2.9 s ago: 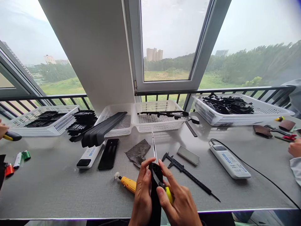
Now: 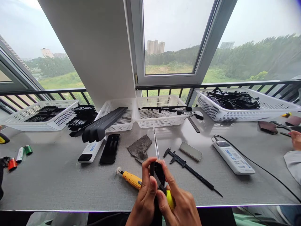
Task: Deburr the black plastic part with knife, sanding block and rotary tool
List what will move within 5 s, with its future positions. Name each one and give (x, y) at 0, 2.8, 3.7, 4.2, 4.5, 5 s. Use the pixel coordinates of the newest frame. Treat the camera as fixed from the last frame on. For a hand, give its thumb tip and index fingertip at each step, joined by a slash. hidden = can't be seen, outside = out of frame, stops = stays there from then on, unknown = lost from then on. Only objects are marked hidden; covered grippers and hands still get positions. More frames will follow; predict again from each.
long black plastic part: (158, 191) (156, 196) (161, 198) (163, 199) (162, 198) (158, 197)
yellow and black utility knife: (167, 195) (170, 191) (173, 182) (171, 179) (180, 176) (194, 188)
left hand: (150, 173)/(157, 159) (143, 173)/(151, 159) unknown
right hand: (158, 189)/(164, 161) (160, 187)/(159, 158) (160, 185)/(157, 166) (157, 181)/(151, 164) (166, 177)/(168, 168) (178, 185)/(185, 185)

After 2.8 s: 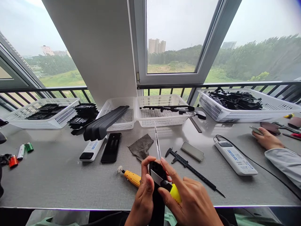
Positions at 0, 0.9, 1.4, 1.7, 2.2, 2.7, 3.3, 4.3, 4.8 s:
long black plastic part: (159, 196) (164, 198) (166, 199) (165, 197) (161, 197) (154, 200) (156, 202) (159, 205) (158, 206)
yellow and black utility knife: (173, 190) (177, 181) (175, 179) (184, 176) (197, 188) (185, 212) (180, 187) (183, 184) (184, 182)
right hand: (163, 186)/(162, 158) (164, 185)/(160, 165) (161, 180)/(154, 163) (170, 177)/(171, 168) (182, 185)/(188, 185) (177, 193)/(185, 217) (164, 178)/(170, 192) (167, 178)/(178, 193) (169, 176)/(182, 187)

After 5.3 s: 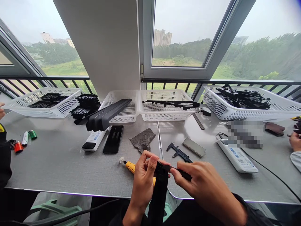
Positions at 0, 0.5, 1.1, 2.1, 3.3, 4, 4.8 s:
right hand: (169, 167)/(181, 181) (169, 170)/(178, 182) (171, 169)/(181, 182) (170, 170)/(181, 183) (169, 170)/(182, 182) (170, 169)/(181, 182) (170, 172)/(183, 186)

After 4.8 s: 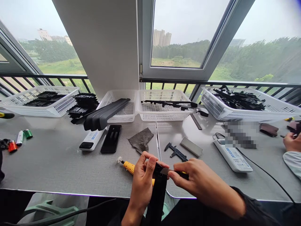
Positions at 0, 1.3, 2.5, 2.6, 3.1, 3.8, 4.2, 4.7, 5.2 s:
long black plastic part: (158, 195) (157, 195) (152, 197) stops
yellow and black utility knife: (183, 175) (182, 174) (186, 185) (185, 185) (184, 183) (187, 185) (186, 183) (185, 180) (186, 183)
left hand: (156, 154)/(156, 165) (154, 154)/(156, 164) (151, 154)/(153, 163) stops
right hand: (167, 171)/(181, 186) (166, 172)/(185, 183) (164, 179)/(177, 191) (164, 179)/(177, 190) (163, 178)/(176, 187) (165, 181)/(178, 189) (164, 179)/(178, 186) (165, 177)/(179, 185) (164, 178)/(179, 189)

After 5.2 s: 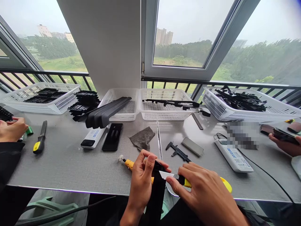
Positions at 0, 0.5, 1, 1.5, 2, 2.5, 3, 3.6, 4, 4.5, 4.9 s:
long black plastic part: (156, 195) (156, 194) (157, 195) (156, 193) (153, 193) (155, 186) (153, 185) (152, 184) (156, 185) (157, 191) (157, 192)
yellow and black utility knife: (189, 182) (189, 177) (189, 180) (193, 177) (186, 183) (185, 175) (174, 190) (173, 185) (177, 179) (180, 179) (179, 180)
left hand: (154, 152)/(156, 162) (153, 152)/(155, 162) (154, 152)/(156, 162) (153, 151)/(154, 161) (151, 154)/(150, 158) (151, 153)/(151, 156) (144, 160)/(150, 154) (146, 161)/(149, 153) (155, 170)/(152, 154) (157, 174)/(154, 154) (158, 177)/(155, 155)
right hand: (167, 177)/(182, 187) (169, 172)/(181, 181) (168, 177)/(181, 185) (173, 172)/(185, 181) (168, 174)/(177, 188) (166, 168)/(178, 180) (160, 180)/(168, 192) (159, 176)/(168, 188) (165, 171)/(171, 187) (168, 171)/(167, 180) (168, 171)/(168, 182)

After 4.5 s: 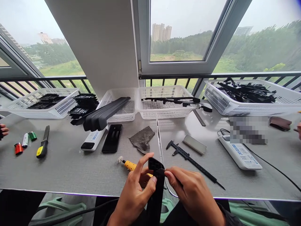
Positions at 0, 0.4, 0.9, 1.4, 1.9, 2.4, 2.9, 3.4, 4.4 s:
yellow and black utility knife: (179, 180) (178, 181) (179, 181) (181, 182) (181, 183) (181, 182) (182, 183) (181, 184) (175, 196)
left hand: (155, 175)/(153, 154) (157, 178)/(154, 155) (158, 176)/(153, 155) (158, 176)/(153, 155) (159, 177)/(154, 155) (160, 176)/(155, 155) (160, 177)/(155, 156) (160, 178)/(155, 155) (157, 196)/(149, 155)
right hand: (166, 172)/(166, 181) (166, 173)/(167, 184) (165, 173)/(171, 187) (165, 176)/(171, 190) (168, 175)/(167, 183) (168, 176)/(170, 186) (167, 175)/(171, 186) (166, 178)/(177, 193) (157, 193)/(157, 205)

